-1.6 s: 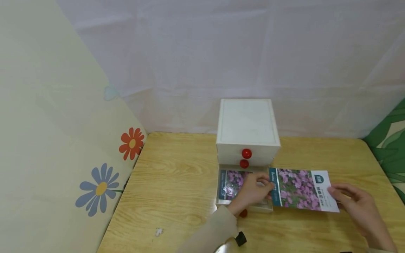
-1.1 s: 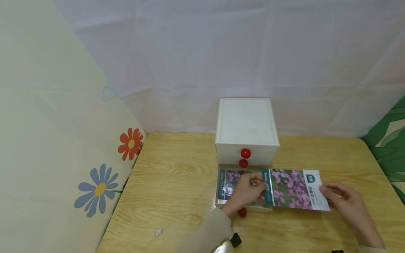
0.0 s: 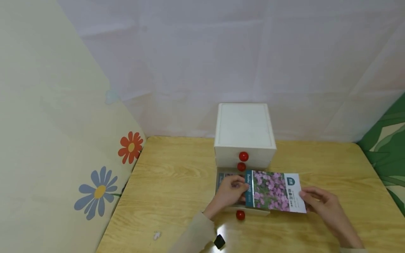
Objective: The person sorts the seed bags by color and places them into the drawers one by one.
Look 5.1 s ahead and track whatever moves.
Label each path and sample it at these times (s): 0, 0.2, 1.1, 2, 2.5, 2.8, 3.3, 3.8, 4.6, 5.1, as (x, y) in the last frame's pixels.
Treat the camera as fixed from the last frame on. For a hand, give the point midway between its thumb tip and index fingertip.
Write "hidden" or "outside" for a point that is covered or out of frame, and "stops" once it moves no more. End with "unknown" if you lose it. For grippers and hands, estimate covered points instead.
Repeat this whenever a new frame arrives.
pink flower seed bag: (274, 191) (271, 192) (260, 191) (250, 189) (245, 188) (244, 188) (243, 186) (242, 184) (242, 180) (242, 179)
left hand: (242, 185) (239, 187) (228, 188) (219, 186) (215, 185) (213, 187) (213, 192) (212, 192) (212, 186) (212, 185)
right hand: (292, 191) (289, 192) (278, 191) (267, 194) (264, 195) (262, 194) (261, 193) (259, 192) stops

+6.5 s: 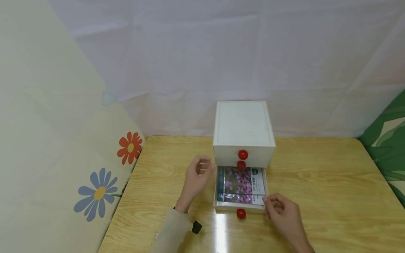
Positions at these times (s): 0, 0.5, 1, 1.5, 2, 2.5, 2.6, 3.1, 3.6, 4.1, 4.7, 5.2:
white drawer with red knob: (241, 207) (241, 207) (241, 207) (241, 207) (241, 206) (241, 204) (241, 203) (242, 196) (242, 191) (242, 187) (241, 185) (241, 182)
left hand: (205, 163) (206, 144) (210, 138) stops
right hand: (256, 200) (245, 213) (237, 216) (236, 215) (235, 214) (235, 210) (235, 210) (236, 202) (237, 197) (236, 193) (236, 191) (235, 187)

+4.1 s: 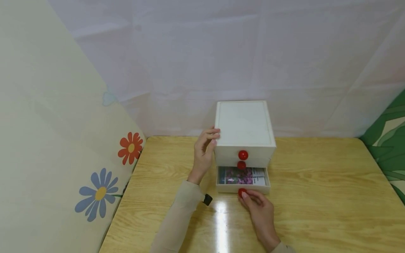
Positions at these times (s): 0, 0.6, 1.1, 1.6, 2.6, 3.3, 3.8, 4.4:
white drawer with red knob: (242, 188) (242, 186) (242, 182) (241, 178) (242, 173) stops
right hand: (237, 193) (236, 191) (236, 187) (235, 183) (236, 178) (235, 174) stops

